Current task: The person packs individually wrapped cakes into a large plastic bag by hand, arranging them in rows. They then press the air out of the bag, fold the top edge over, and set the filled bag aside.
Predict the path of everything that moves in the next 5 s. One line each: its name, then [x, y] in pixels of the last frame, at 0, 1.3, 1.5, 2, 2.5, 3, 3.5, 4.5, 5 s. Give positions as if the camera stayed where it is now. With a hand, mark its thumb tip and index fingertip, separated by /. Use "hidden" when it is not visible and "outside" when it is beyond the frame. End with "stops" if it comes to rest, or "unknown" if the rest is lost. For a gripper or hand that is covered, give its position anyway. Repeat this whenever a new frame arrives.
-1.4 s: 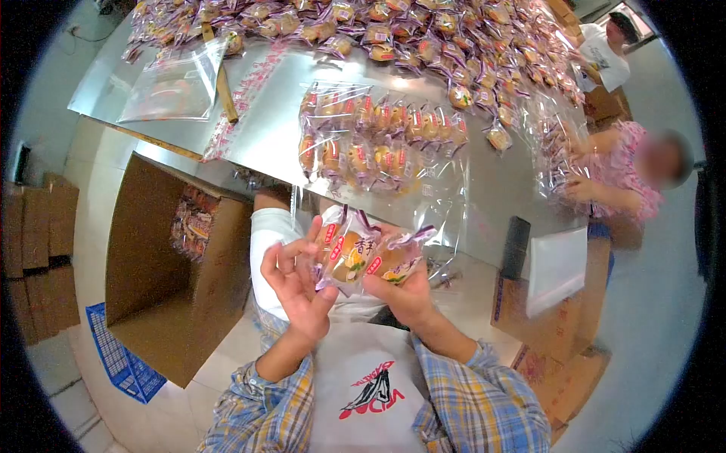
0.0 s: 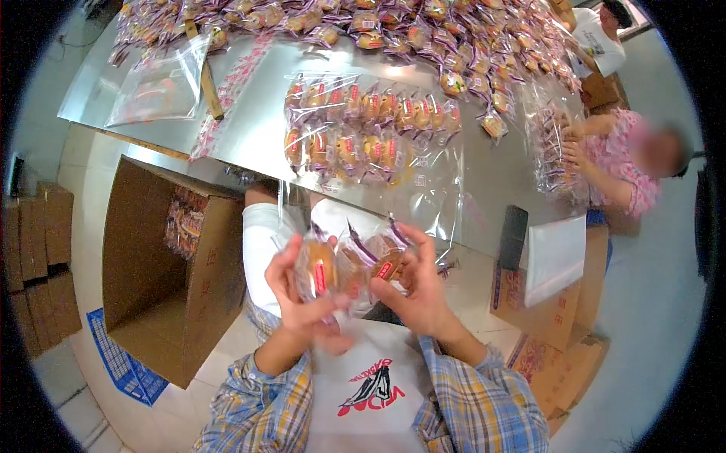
bunch of three wrapped cakes: [354, 266] [376, 283] [381, 280] [446, 295] [389, 293] [421, 227] [419, 204] [404, 159] [407, 152]
large clear plastic bag with rows of cakes: [372, 153] [372, 153] [372, 153] [372, 153] [366, 153] [361, 149] [370, 150] [353, 148] [348, 142]
left hand: [353, 321]/[339, 303] [371, 323]/[364, 238] [379, 328]/[376, 242] [370, 286]/[357, 240] [372, 215]/[387, 215] [392, 207]/[403, 198] [383, 183]/[398, 162] [368, 167]/[383, 141] [378, 172]/[389, 133]
right hand: [370, 284]/[393, 221] [356, 315]/[386, 281] [362, 317]/[397, 286] [439, 337]/[453, 265] [387, 326]/[388, 271] [405, 239]/[435, 205] [407, 217]/[435, 194] [380, 168]/[412, 141] [384, 177]/[412, 138]

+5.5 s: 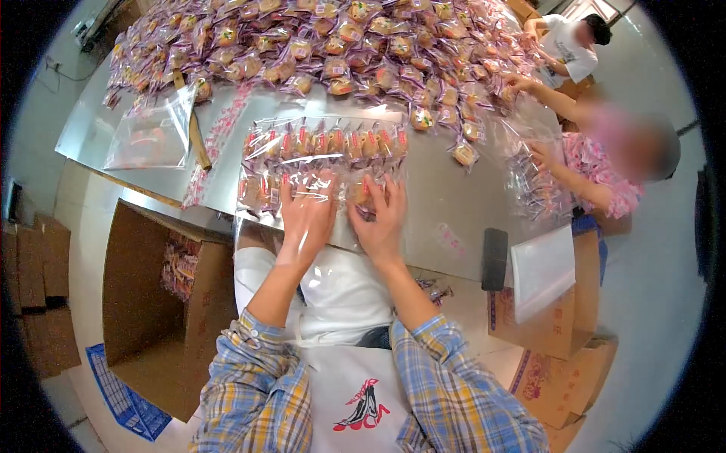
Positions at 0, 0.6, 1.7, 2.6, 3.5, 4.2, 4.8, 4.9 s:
bunch of three wrapped cakes: [373, 190] [367, 185] [363, 179] [374, 174] stops
single cake in a purple-edged wrapper: [369, 87] [369, 87] [369, 87] [369, 87] [343, 86] [346, 86] [343, 91] [344, 78]
left hand: [328, 199]/[332, 176] [333, 201]/[341, 175] [298, 196]/[292, 175] [327, 198]/[324, 174] [326, 200]/[331, 182] [327, 201]/[331, 182] [323, 200]/[323, 185] [324, 201]/[323, 181]
right hand: [352, 207]/[367, 178] [358, 205]/[372, 172] [366, 201]/[376, 170] [349, 193]/[349, 176] [331, 88]/[349, 74] [345, 97]/[360, 67] [347, 93]/[353, 81] [351, 82]/[357, 73]

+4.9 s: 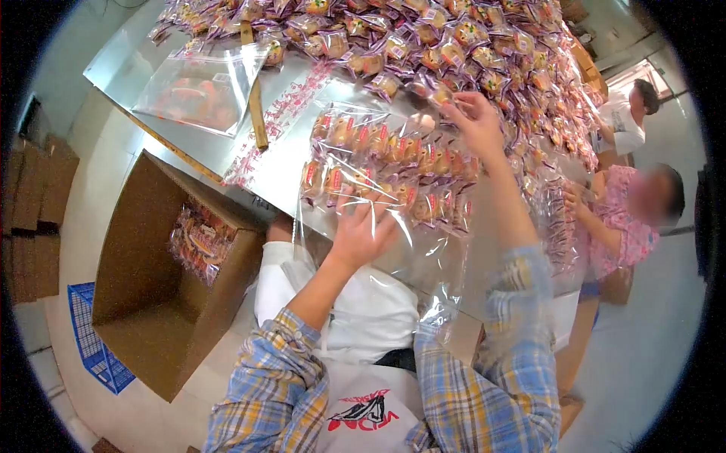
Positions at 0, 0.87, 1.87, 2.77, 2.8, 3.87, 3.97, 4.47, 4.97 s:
single cake in a purple-edged wrapper: [440, 99] [388, 324] [421, 231] [417, 210] [417, 210] [426, 200] stops
left hand: [390, 224]/[399, 205] [393, 223]/[400, 204] [395, 222]/[395, 207] [387, 214]/[387, 202] [386, 214]/[387, 201] [405, 229]/[414, 206] [413, 229]/[423, 208] [408, 219]/[417, 196] [397, 222]/[416, 188]
right hand: [450, 108]/[455, 99] [384, 348]/[379, 310] [406, 230]/[447, 206] [411, 216]/[434, 190] [412, 216]/[434, 190] [411, 238]/[425, 198] [419, 241]/[436, 200] [430, 226]/[440, 201] [409, 222]/[425, 192]

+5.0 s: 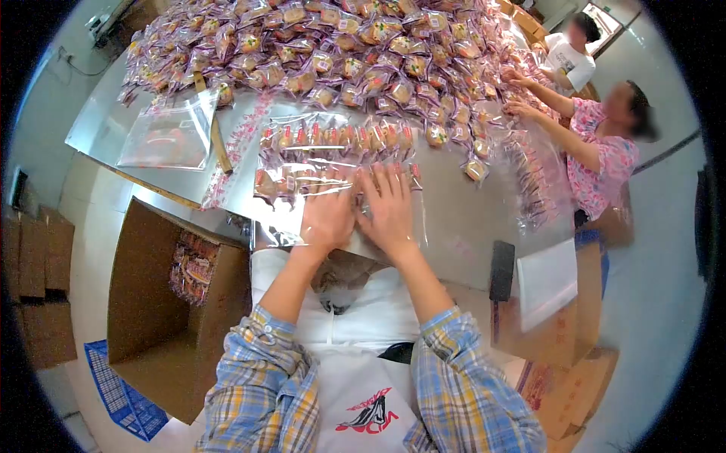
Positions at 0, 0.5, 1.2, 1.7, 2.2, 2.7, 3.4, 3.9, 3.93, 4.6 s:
single cake in a purple-edged wrapper: [351, 62] [351, 62] [351, 62] [352, 64] [399, 232] [369, 241] [363, 214] [349, 197] [348, 195] [347, 173]
left hand: [348, 205]/[354, 171] [333, 196]/[331, 169] [335, 197]/[335, 172] [332, 197]/[335, 173] [323, 198]/[337, 187] [340, 197]/[336, 174] [340, 199]/[339, 177] [333, 199]/[330, 177] [333, 198]/[329, 177] [329, 188]/[326, 170]
right hand: [358, 202]/[363, 171] [357, 191]/[365, 170] [355, 77]/[363, 55] [349, 76]/[354, 49] [388, 262]/[413, 215] [357, 260]/[364, 230] [346, 236]/[370, 211] [351, 213]/[350, 193] [351, 211]/[350, 192] [347, 188]/[349, 167]

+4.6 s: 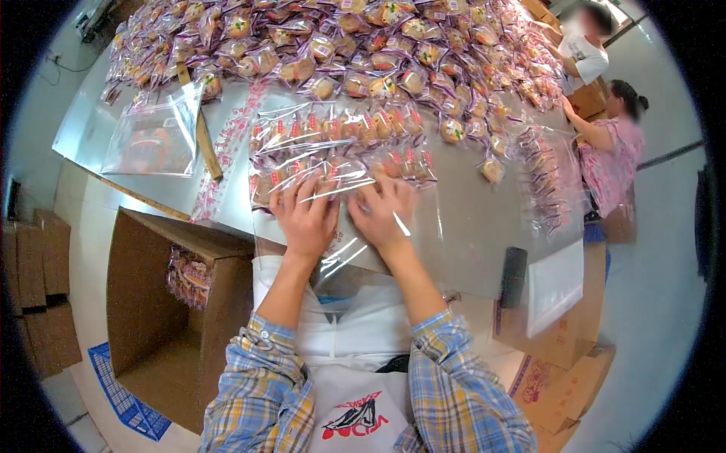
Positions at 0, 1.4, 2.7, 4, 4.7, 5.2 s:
large clear plastic bag with rows of cakes: [343, 177] [343, 169] [346, 166] [335, 162] stops
single cake in a purple-edged wrapper: [355, 181] [358, 162] [360, 161] [350, 165] stops
left hand: [334, 197]/[330, 178] [340, 191]/[329, 173] [339, 191]/[338, 158] [309, 187]/[299, 158] [297, 206]/[286, 196] [274, 179]/[252, 170]
right hand: [354, 196]/[357, 175] [351, 195]/[348, 161] [361, 186]/[373, 152] [338, 180]/[337, 164] stops

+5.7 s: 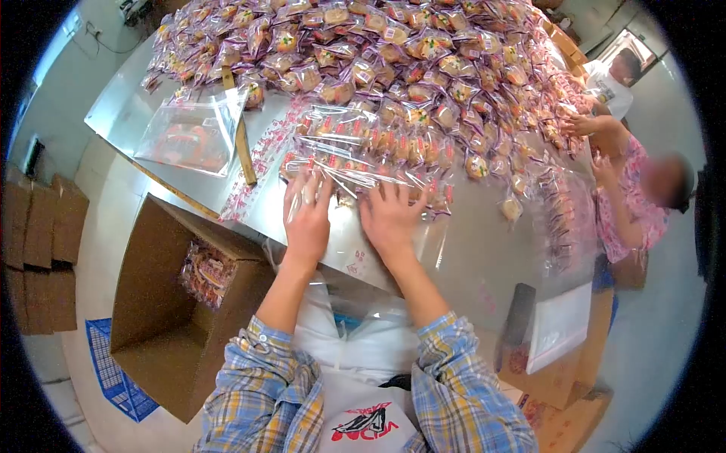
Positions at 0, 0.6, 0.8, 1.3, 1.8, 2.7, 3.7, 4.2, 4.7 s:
large clear plastic bag with rows of cakes: [364, 183] [370, 184] [373, 184] [371, 185] [374, 190] [372, 209] [372, 220] [369, 223] [372, 215]
left hand: [321, 198]/[326, 183] [345, 195]/[349, 168] [343, 198]/[346, 177] [338, 204]/[341, 177] [339, 262]/[331, 240] [305, 280]/[289, 252] [304, 296]/[287, 269] [293, 292]/[272, 267] [368, 302]/[375, 285]
right hand: [366, 200]/[370, 185] [367, 201]/[369, 182] [369, 207]/[370, 189] [368, 204]/[370, 188] [372, 208]/[375, 180] [319, 240]/[312, 215] [295, 239]/[294, 218] [355, 247]/[351, 218] [360, 237]/[363, 220]

